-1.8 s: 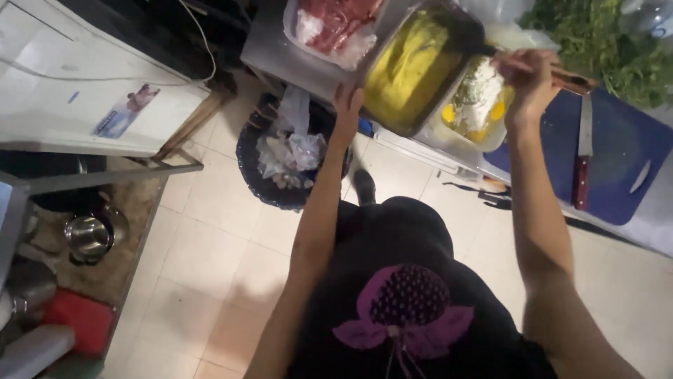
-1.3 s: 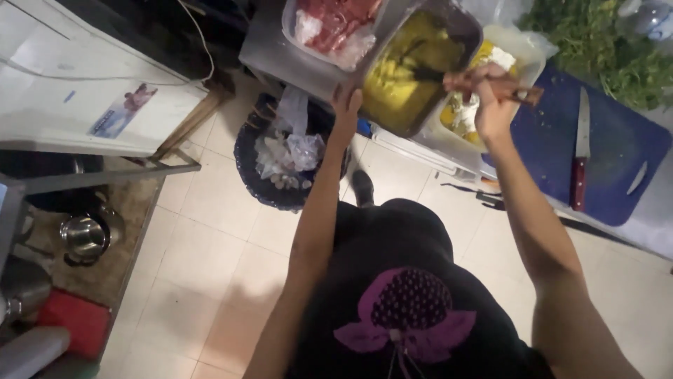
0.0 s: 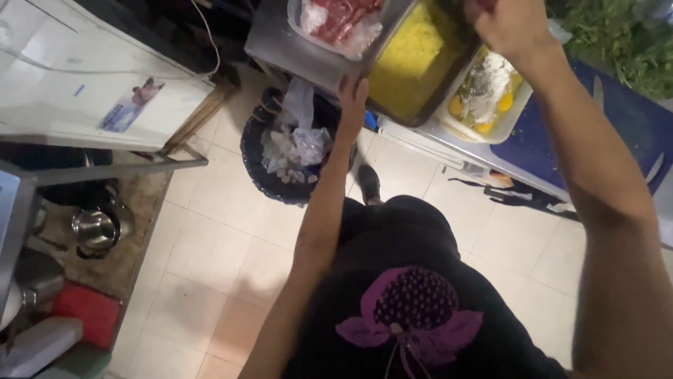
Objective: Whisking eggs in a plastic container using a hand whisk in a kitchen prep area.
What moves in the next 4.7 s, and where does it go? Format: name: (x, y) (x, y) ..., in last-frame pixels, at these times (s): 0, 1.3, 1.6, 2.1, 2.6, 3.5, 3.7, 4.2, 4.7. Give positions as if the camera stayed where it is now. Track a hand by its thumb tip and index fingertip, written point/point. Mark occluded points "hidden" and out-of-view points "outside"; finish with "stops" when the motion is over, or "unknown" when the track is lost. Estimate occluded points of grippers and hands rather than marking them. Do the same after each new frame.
black whisk with wooden handle: hidden (503, 56) (501, 65) (463, 89) (481, 85) (466, 93) (494, 59) (496, 70) (469, 89)

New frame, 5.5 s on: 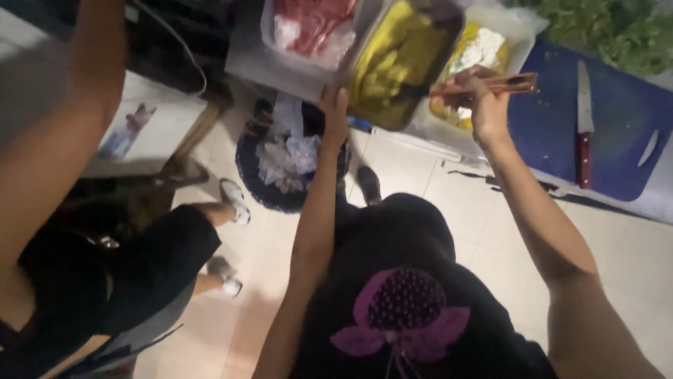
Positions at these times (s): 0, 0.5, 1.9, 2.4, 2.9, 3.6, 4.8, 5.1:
black whisk with wooden handle: (457, 91) (465, 74) (449, 11) (439, 7) (469, 65) (478, 64) (489, 54) (487, 39)
right hand: (471, 68)/(464, 74) (482, 58)/(476, 63) (447, 10)/(438, 13) (432, 17)/(437, 20) (478, 49)/(472, 59) (482, 46)/(474, 58) (486, 48)/(490, 51) (502, 31)/(486, 39)

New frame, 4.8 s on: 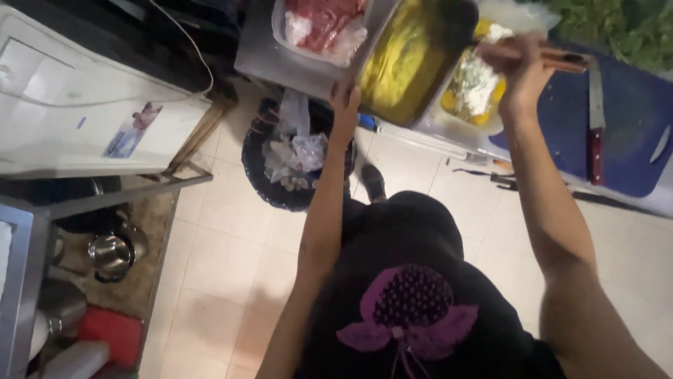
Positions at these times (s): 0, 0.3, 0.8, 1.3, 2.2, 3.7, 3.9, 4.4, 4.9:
black whisk with wooden handle: (500, 52) (498, 37) (455, 90) (563, 89) (555, 110) (557, 98) (575, 99) (554, 105) (594, 86)
translucent white plastic container: (486, 69) (486, 69) (486, 69) (486, 69) (486, 69) (480, 86) stops
left hand: (357, 91)/(351, 78) (356, 91)/(353, 81) (357, 91)/(357, 76) (346, 97)/(345, 82) (340, 96)/(337, 84) (448, 126)/(419, 101) (442, 123)/(415, 99) (441, 124)/(414, 99) (443, 128)/(418, 100)
right hand: (496, 45)/(500, 49) (513, 28)/(497, 37) (471, 67)/(457, 88) (620, 123)/(598, 109) (568, 122)/(560, 122) (549, 92)/(545, 93) (555, 98)/(554, 96) (543, 98)/(540, 95) (574, 84)/(575, 83)

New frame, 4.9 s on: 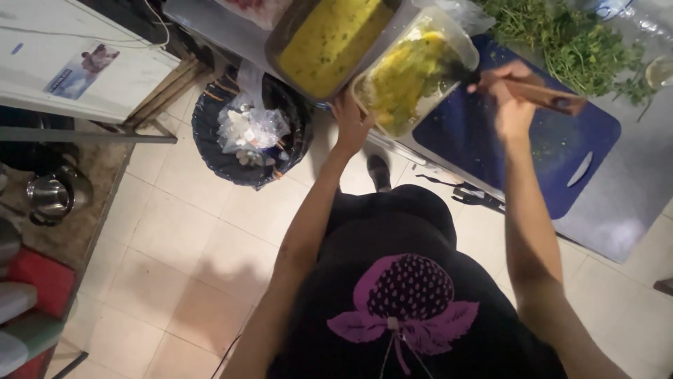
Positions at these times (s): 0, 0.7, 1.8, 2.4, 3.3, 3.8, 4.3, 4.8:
black whisk with wooden handle: (500, 85) (497, 77) (467, 98) (468, 91) (502, 76) (494, 82) (452, 111) (472, 71)
translucent white plastic container: (414, 72) (413, 71) (413, 73) (412, 73) (416, 73) (417, 75) (409, 79) (399, 87)
left hand: (374, 114)/(352, 80) (373, 113)/(353, 80) (375, 112)/(352, 80) (374, 110)/(351, 81) (376, 112)/(355, 81) (377, 111)/(355, 81) (377, 123)/(347, 98) (376, 131)/(360, 124)
right hand: (482, 80)/(483, 80) (481, 70)/(481, 74) (462, 87)/(463, 85) (469, 76)/(467, 82) (494, 71)/(496, 72) (479, 84)/(487, 78) (448, 101)/(445, 101) (457, 60)/(460, 66)

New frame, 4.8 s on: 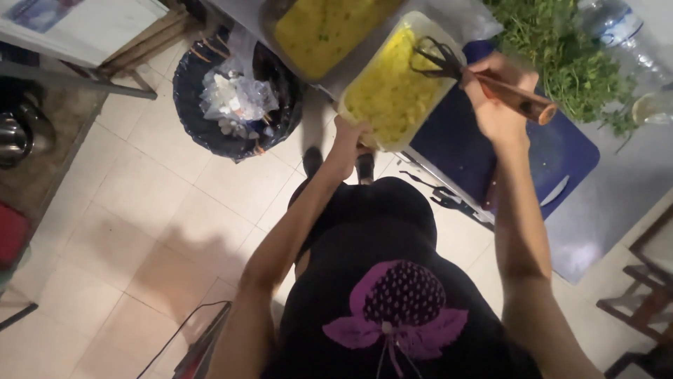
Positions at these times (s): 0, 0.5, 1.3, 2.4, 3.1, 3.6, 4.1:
black whisk with wooden handle: (478, 80) (488, 41) (539, 87) (533, 156) (540, 158) (555, 160) (544, 166)
translucent white plastic container: (402, 81) (402, 93) (414, 101) (447, 89) (453, 93) (456, 99) (468, 99)
left hand: (370, 124)/(356, 113) (365, 124)/(350, 107) (374, 93)/(362, 58) (413, 44)/(421, 27) (417, 47)/(426, 39) (422, 56)/(428, 34) (432, 54)/(436, 33)
right hand: (466, 65)/(467, 72) (488, 34)/(493, 30) (525, 79)/(516, 83) (530, 146)/(525, 145) (540, 160)/(531, 156) (550, 157)/(546, 154) (559, 169)/(545, 165)

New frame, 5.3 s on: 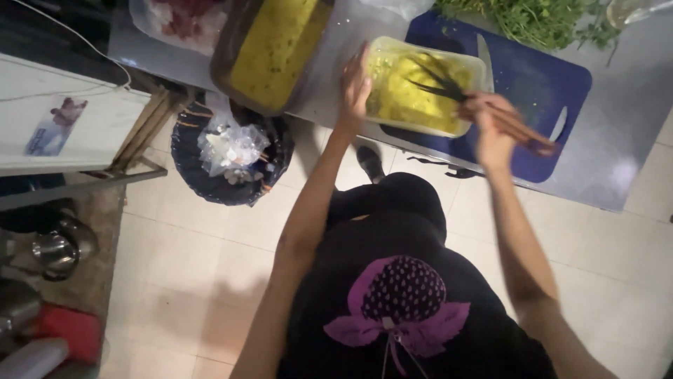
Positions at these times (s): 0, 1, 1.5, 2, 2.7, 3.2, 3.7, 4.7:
black whisk with wooden handle: (478, 107) (507, 133) (493, 129) (473, 121) (483, 97) (485, 82) (485, 77) (469, 92)
right hand: (476, 103)/(469, 104) (499, 122)/(489, 122) (483, 120)/(472, 123) (469, 115)/(458, 119) (478, 91)/(467, 96) (474, 86)/(463, 97) (474, 85)/(461, 99) (464, 92)/(454, 96)

